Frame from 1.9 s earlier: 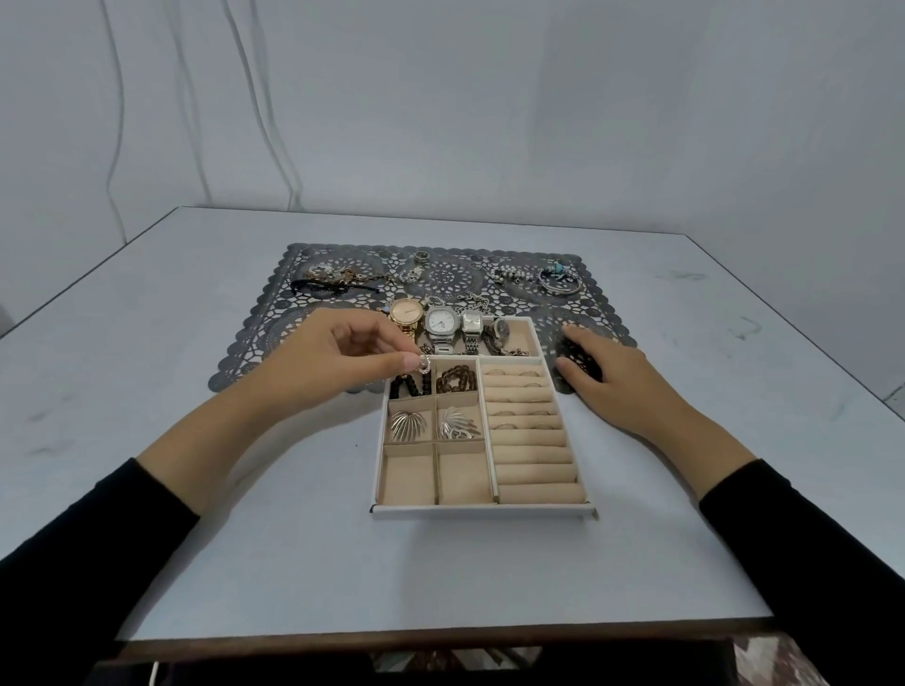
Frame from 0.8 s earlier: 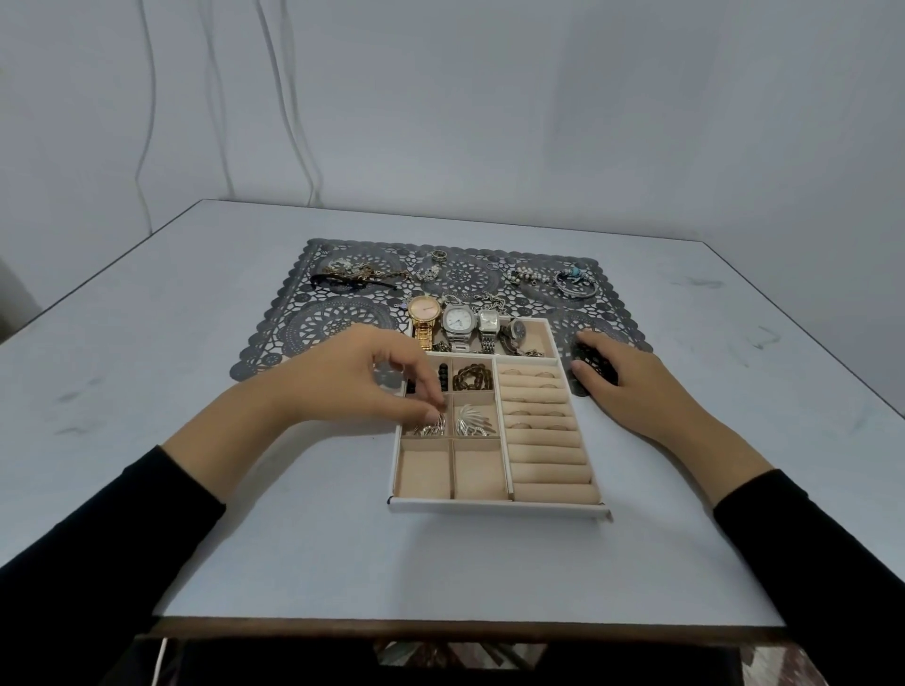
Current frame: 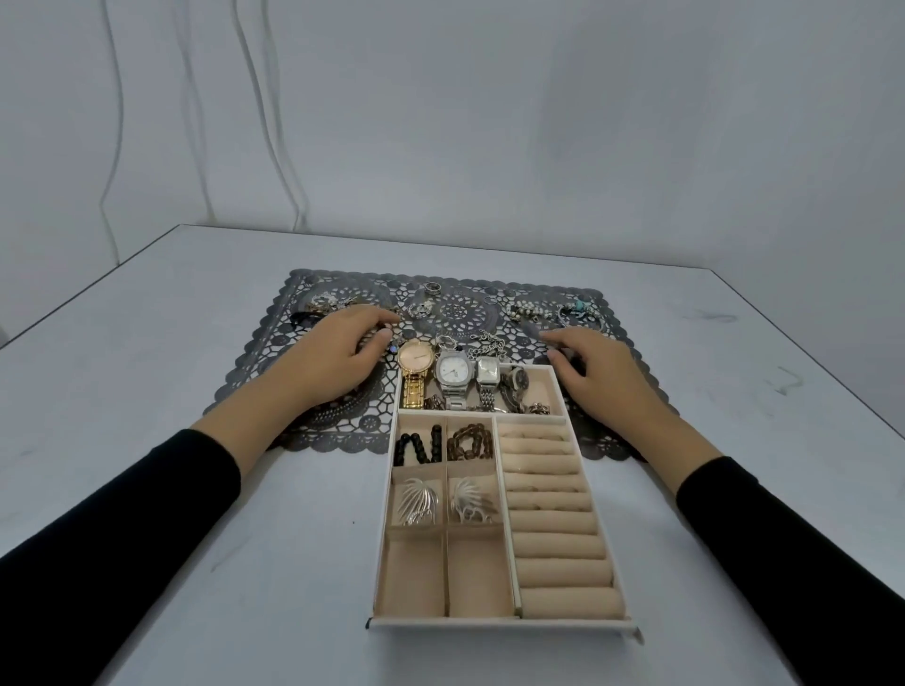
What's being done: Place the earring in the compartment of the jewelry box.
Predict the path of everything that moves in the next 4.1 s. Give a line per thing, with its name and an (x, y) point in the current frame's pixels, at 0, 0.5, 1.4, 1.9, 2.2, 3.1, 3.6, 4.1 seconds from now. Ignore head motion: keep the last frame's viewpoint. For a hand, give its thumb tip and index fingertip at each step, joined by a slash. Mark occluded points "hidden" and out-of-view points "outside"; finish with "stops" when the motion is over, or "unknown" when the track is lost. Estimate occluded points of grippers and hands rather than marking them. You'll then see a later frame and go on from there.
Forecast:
silver hoop earring: (431, 290) (429, 289) (426, 287) (424, 286) (414, 279) (365, 362) (403, 409) (407, 413)
silver hoop earring: hidden hidden (452, 335) (452, 327) (475, 311) (508, 398) (467, 488) (482, 503)
left hand: (388, 330)/(399, 317) (425, 296)/(435, 280) (418, 291)/(426, 288) (416, 290)/(420, 291) (408, 285)/(413, 280) (353, 375)/(358, 354) (385, 422)/(395, 402) (389, 423)/(398, 402)
right hand: (552, 353)/(540, 335) (481, 318)/(471, 304) (459, 337)/(448, 321) (461, 331)/(451, 317) (481, 316)/(473, 301) (523, 412)/(514, 389) (479, 498)/(461, 468) (497, 484)/(480, 460)

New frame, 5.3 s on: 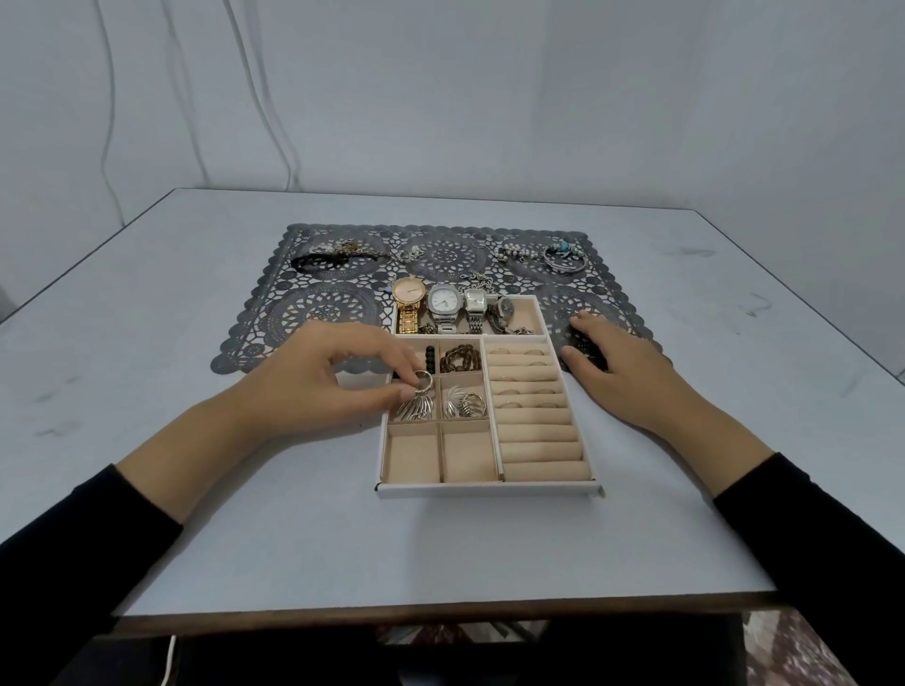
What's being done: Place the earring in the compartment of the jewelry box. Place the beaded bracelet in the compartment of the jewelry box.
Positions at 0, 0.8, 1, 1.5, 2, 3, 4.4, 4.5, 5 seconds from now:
silver hoop earring: (421, 380) (421, 411) stops
beaded piece with white flower charm: hidden hidden hidden (414, 251) (414, 251) (414, 251) (427, 253) (429, 252) (440, 240)
left hand: (411, 392)/(417, 377) (411, 371)/(427, 366) (390, 312)/(409, 310) (379, 288)/(385, 266) (382, 268)/(394, 245) (387, 277)/(397, 270) (396, 280)/(396, 281) (398, 277)/(396, 277) (384, 242)/(386, 245)
right hand: (566, 345)/(569, 313) (565, 344)/(566, 318) (566, 331)/(562, 316) (530, 292)/(517, 273) (477, 263)/(462, 253) (430, 258)/(416, 252) (436, 254)/(427, 251) (437, 251)/(427, 249) (442, 232)/(437, 234)

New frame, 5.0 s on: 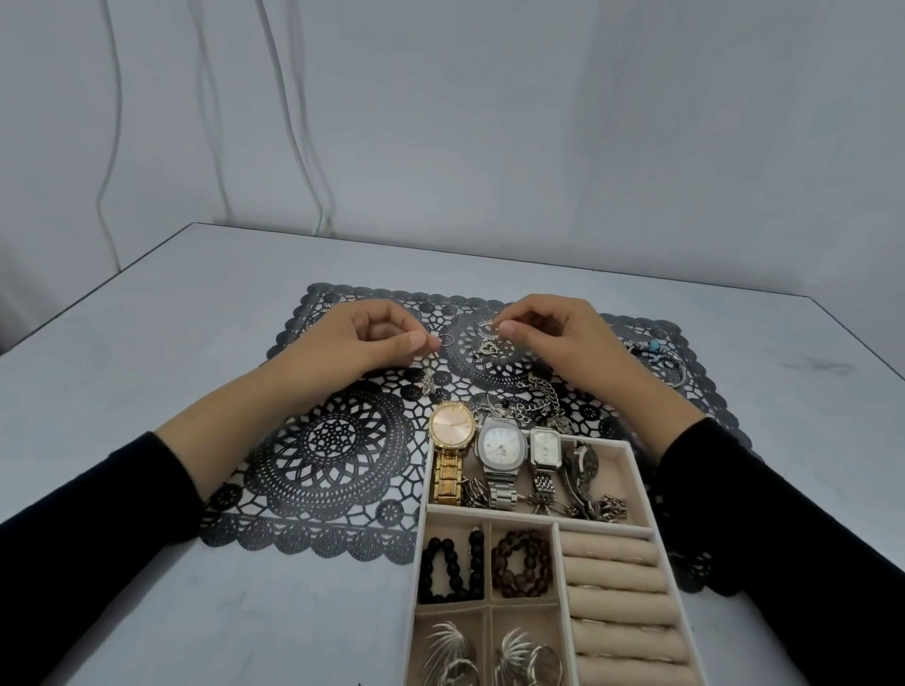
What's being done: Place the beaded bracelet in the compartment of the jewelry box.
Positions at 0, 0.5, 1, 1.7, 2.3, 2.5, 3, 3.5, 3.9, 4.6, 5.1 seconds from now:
beaded piece with white flower charm: (498, 338) (516, 333) (515, 342) (515, 345) (554, 341) (567, 365) (605, 462) (526, 563) (526, 560) (537, 569) (537, 569)
silver charm piece with blue bead: (428, 372) (427, 377) (432, 383) (428, 400) (426, 350) (424, 359) (418, 401) (422, 432) (431, 428) (444, 442) (457, 454)
left hand: (424, 340)/(426, 341) (425, 343)/(427, 336) (431, 370)/(433, 363) (423, 398)/(431, 392) (419, 338)/(414, 324) (411, 355)/(407, 333) (399, 415)/(397, 382) (405, 439)/(401, 416) (412, 445)/(407, 412) (430, 457)/(423, 424) (441, 461)/(439, 439)
right hand: (501, 327)/(494, 326) (521, 321)/(512, 318) (517, 329)/(508, 324) (521, 336)/(510, 329) (560, 329)/(553, 318) (575, 354)/(564, 337) (613, 450)/(598, 424) (535, 547)/(522, 531) (523, 543)/(514, 528) (553, 522)/(539, 507) (662, 471)/(662, 411)

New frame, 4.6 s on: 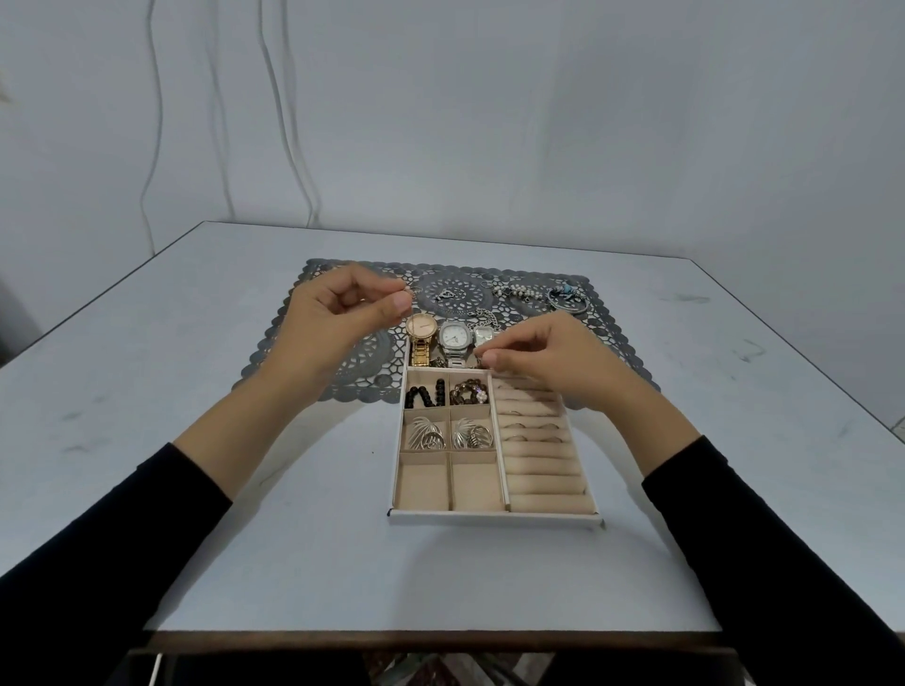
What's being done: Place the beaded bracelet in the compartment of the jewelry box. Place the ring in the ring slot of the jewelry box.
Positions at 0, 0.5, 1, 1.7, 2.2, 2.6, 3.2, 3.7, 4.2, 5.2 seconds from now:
silver charm piece with blue bead: (414, 306) (422, 314) (434, 324) (431, 393) (429, 394) stops
left hand: (406, 303)/(402, 289) (413, 310)/(410, 295) (427, 314)/(427, 298) (426, 385)/(431, 378) (432, 382)/(436, 377) (383, 317)/(396, 311) (410, 293)/(415, 282) (419, 283)/(420, 283) (420, 289)/(422, 284) (421, 290)/(424, 279)
right hand: (483, 357)/(475, 353) (556, 342)/(556, 308) (563, 364)/(565, 339) (563, 364)/(565, 346) (563, 362)/(563, 343) (552, 340)/(546, 326) (504, 285)/(497, 274) (486, 282)/(477, 276) stops

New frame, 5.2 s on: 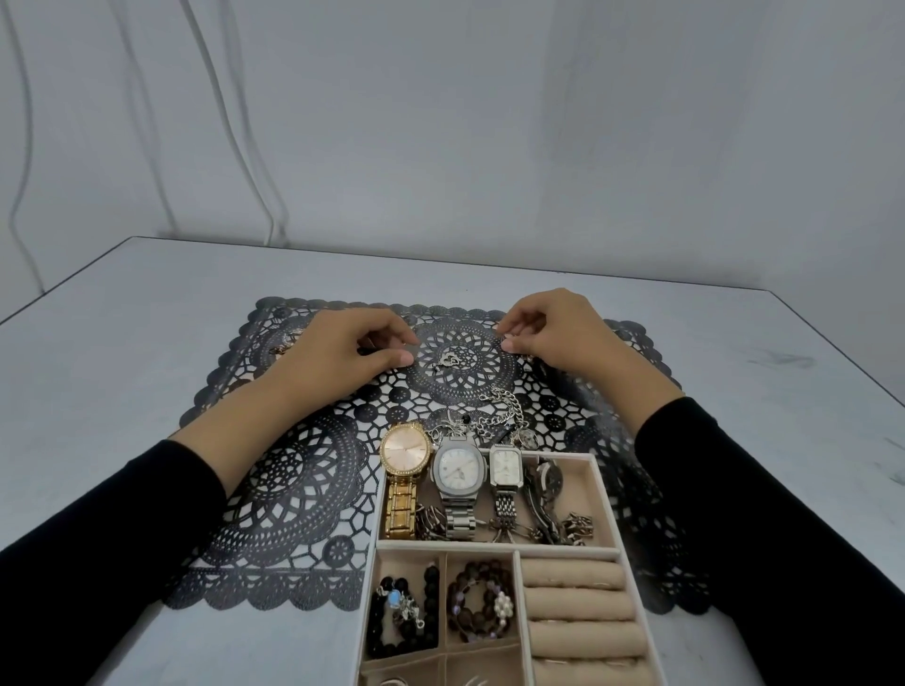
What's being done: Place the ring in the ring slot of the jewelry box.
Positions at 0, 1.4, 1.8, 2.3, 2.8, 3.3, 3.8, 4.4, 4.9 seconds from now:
thin metal ring: (501, 338) (577, 429) (622, 551) outside outside outside outside outside outside
thin metal ring: (414, 352) (409, 421) (498, 554) (545, 633) (543, 617) (541, 617) (542, 611) (556, 626) (559, 681)
left hand: (412, 357)/(417, 341) (403, 440)/(393, 427) (511, 618)/(490, 578) outside/(550, 670) outside/(541, 666) outside/(546, 667) outside/(546, 673) outside outside
right hand: (502, 347)/(497, 332) (598, 466)/(593, 438) (655, 611)/(648, 589) outside outside outside outside (712, 569)/(706, 497) (676, 603)/(675, 510)

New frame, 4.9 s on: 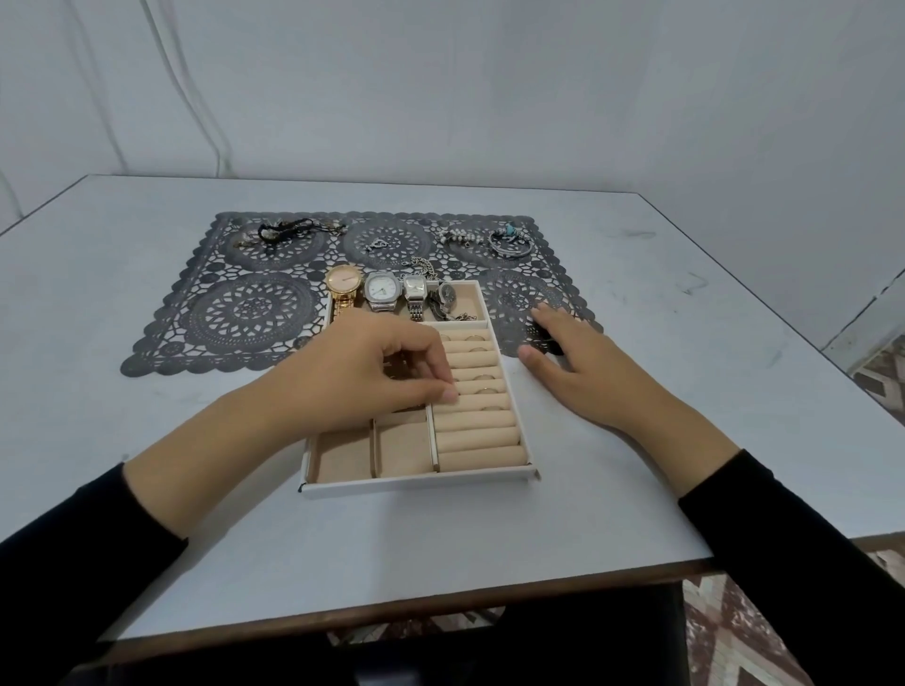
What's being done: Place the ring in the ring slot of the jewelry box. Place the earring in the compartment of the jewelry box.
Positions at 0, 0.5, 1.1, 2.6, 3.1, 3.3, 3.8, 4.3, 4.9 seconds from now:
left hand: (459, 396)/(450, 384) (462, 405)/(455, 393) (454, 401)/(468, 388) (327, 242)/(346, 239) (336, 247)/(346, 235) (314, 235)/(321, 223) (291, 234)/(297, 208) (285, 236)/(293, 222) (263, 234)/(268, 227)
right hand: (523, 348)/(530, 308) (522, 346)/(530, 308) (524, 347)/(529, 309) (488, 271)/(478, 255) (449, 239)/(441, 233) (422, 238)/(412, 232) (392, 242)/(384, 237) (392, 242)/(378, 237) (392, 243)/(376, 234)

